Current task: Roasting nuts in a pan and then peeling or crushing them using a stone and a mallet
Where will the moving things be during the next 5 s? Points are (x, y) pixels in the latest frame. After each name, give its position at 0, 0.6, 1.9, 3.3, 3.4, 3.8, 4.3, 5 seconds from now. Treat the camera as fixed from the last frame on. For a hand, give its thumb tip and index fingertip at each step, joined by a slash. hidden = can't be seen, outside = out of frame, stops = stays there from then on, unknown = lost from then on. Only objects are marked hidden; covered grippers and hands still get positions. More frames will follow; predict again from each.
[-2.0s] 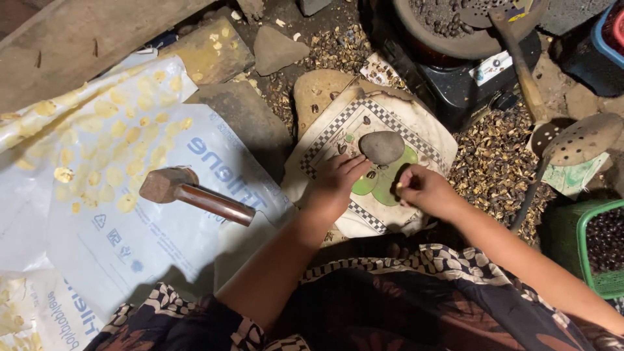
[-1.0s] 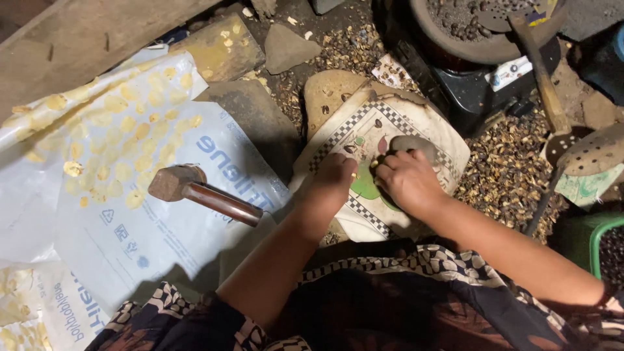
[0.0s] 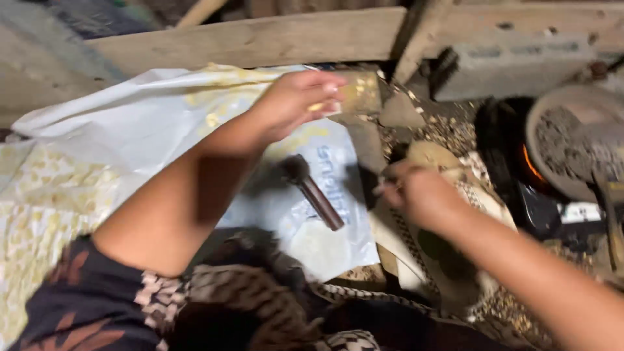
metal mallet with brown handle: (310, 189) (353, 172) (330, 152) (328, 137) (339, 116) (318, 158) (314, 145) (303, 144)
handful of pale peeled nut kernels: (316, 106) hidden hidden (290, 157) hidden hidden hidden hidden
left hand: (336, 87)/(342, 78) (328, 156)/(327, 156) (292, 156)/(292, 145) (292, 160)/(289, 141) (294, 158)/(291, 136) (280, 172)/(274, 163) (275, 166)/(279, 153) (260, 173)/(258, 168)
right hand: (385, 189)/(381, 177) (351, 179)/(372, 178) (320, 162)/(338, 163) (312, 143)/(329, 148) (327, 130)/(339, 136) (309, 170)/(327, 168) (302, 156)/(321, 156) (290, 159)/(311, 157)

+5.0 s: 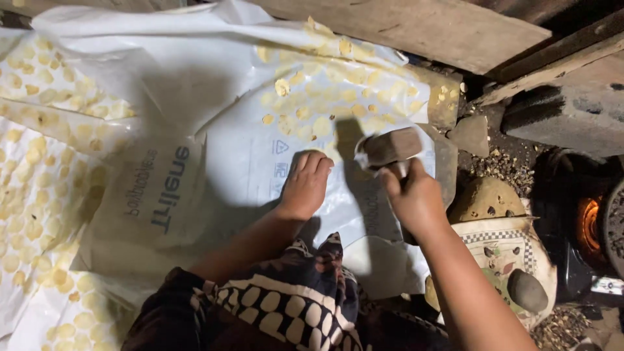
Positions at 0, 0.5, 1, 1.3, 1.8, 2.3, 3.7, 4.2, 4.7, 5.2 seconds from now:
metal mallet with brown handle: (392, 156) (387, 163) (423, 171) (354, 175) (354, 175) (356, 182) (363, 217) stops
white plastic sheet with blue Trilene print: (255, 171) (255, 171) (255, 171) (251, 173) (341, 156) stops
left hand: (329, 173)/(331, 167) (319, 173)/(315, 167) (329, 174)/(331, 167) (307, 162)/(287, 135) (313, 166)/(293, 134) (314, 166)/(298, 134) (256, 154)/(251, 140) unknown
right hand: (382, 174)/(402, 177) (377, 182)/(398, 182) (378, 185)/(398, 189) (349, 195)/(370, 184) (347, 193)/(368, 190) (349, 198)/(370, 197) (501, 239)/(502, 230) outside outside outside

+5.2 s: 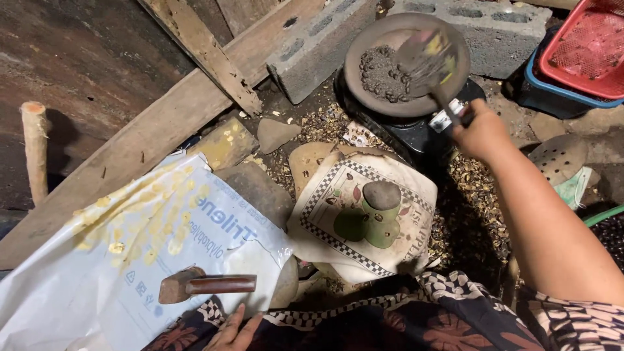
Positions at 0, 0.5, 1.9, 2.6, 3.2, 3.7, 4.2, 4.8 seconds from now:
round grey stone: (381, 195) (381, 195) (381, 195) (381, 195) (381, 195) (381, 195) (377, 191) (370, 204)
perforated metal ladle with yellow print and wooden handle: (432, 80) (417, 48) (405, 88) (404, 92) (408, 85) (414, 73) (407, 86) (407, 86)
left hand: outside/(261, 314) outside/(268, 309) outside/(267, 313) outside/(274, 307) (324, 135)/(332, 136) (336, 173)/(337, 170) (351, 217)/(349, 208) (340, 216)/(339, 208)
right hand: (452, 130)/(462, 118) (454, 124)/(463, 108) (445, 141)/(450, 133) (446, 140)/(454, 133) (452, 146)/(459, 134) (449, 124)/(458, 118) (379, 208)/(374, 186) (364, 219)/(370, 197)

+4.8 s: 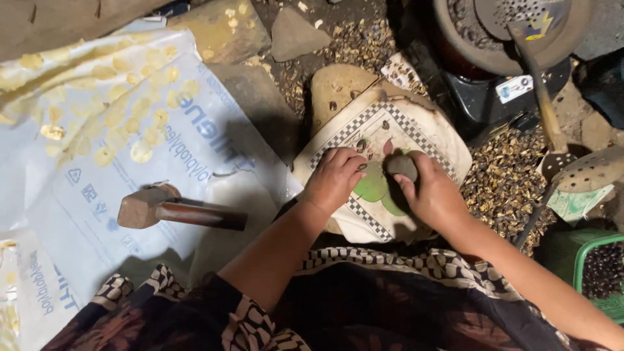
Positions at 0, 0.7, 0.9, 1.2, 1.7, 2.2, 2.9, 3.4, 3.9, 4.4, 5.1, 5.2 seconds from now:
metal mallet with brown handle: (175, 211) (175, 211) (175, 211) (175, 211) (175, 211) (175, 211) (175, 211) (175, 211) (175, 211) (175, 211) (153, 207) (170, 199)
round grey stone: (402, 169) (392, 165) (387, 161) (366, 161) (371, 158) (365, 148) (407, 143) stops
white plastic sheet with blue Trilene print: (102, 190) (102, 190) (102, 190) (102, 190) (102, 190) (102, 190) (102, 190) (102, 190) (102, 190) (102, 190) (102, 202) (104, 204)
handful of pale peeled nut kernels: hidden hidden hidden hidden hidden hidden (353, 161) (344, 152) (342, 169) (359, 162) hidden hidden
left hand: (362, 173)/(364, 163) (349, 170)/(353, 163) (359, 168)/(357, 163) (346, 172)/(344, 159) (351, 162)/(349, 153) (346, 171)/(333, 140) (350, 168)/(352, 156) (348, 156)/(347, 145) (343, 141)/(349, 159) (358, 141)/(370, 147) (110, 186)/(108, 177) (126, 176)/(126, 169)
right hand: (396, 187)/(408, 162) (387, 177)/(398, 154) (383, 180)/(390, 156) (368, 178)/(372, 149) (371, 176)/(378, 151) (360, 166)/(370, 140) (385, 183)/(389, 167) (379, 185)/(382, 176) (374, 175)/(376, 171) (392, 154)/(386, 139) (163, 229)/(184, 207) (174, 223)/(200, 206)

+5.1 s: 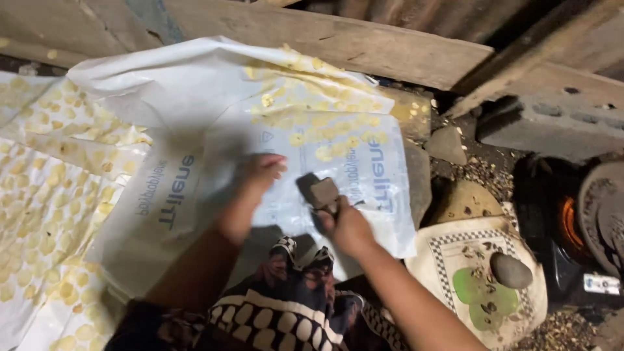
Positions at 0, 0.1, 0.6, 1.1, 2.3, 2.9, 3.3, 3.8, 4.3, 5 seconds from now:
metal mallet with brown handle: (322, 195) (336, 198) (408, 146) (347, 162) (326, 145) (315, 139) (317, 137) (305, 159) (295, 150) (314, 186)
left hand: (286, 158)/(285, 151) (300, 159)/(302, 154) (324, 171)/(325, 166) (307, 172)/(304, 167) (297, 164)/(293, 159) (273, 182)/(277, 175) (292, 179)/(286, 158) (270, 176)/(265, 158) (263, 174)/(263, 157) (246, 176)/(252, 161)
right hand: (322, 216)/(338, 210) (332, 217)/(349, 216) (385, 172)/(384, 177) (341, 174)/(360, 173) (321, 156)/(341, 158) (312, 153)/(331, 151) (311, 153)/(330, 155) (303, 180)/(324, 176) (297, 166)/(314, 164) (559, 263)/(556, 251)

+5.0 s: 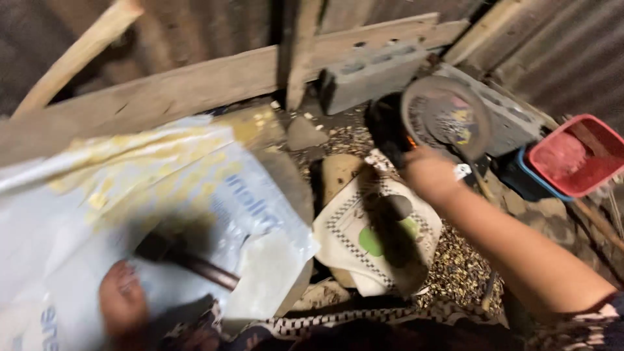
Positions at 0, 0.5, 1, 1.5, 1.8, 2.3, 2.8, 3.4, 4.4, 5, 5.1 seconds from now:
perforated metal ladle with yellow print and wooden handle: (455, 139) (489, 122) (478, 141) (490, 143) (488, 143) (472, 131) (466, 136) (462, 140) (487, 135) (454, 134) (471, 125)
left hand: (125, 282)/(123, 263) (169, 251)/(161, 252) (233, 310)/(256, 280) (263, 321)/(260, 282) (267, 322)/(265, 278) (330, 250)/(359, 218) (406, 247)/(399, 250) (371, 222)/(371, 214) (377, 222)/(372, 217) (372, 222)/(374, 214) (371, 224)/(375, 213)
right hand: (413, 181)/(409, 173) (486, 179)/(487, 161) (482, 182)/(476, 172) (492, 184)/(495, 176) (500, 187)/(504, 181) (487, 188)/(490, 181) (490, 190)/(494, 183) (491, 191)/(494, 185) (511, 197)/(517, 179) (471, 169)/(470, 167) (476, 170)/(480, 164)

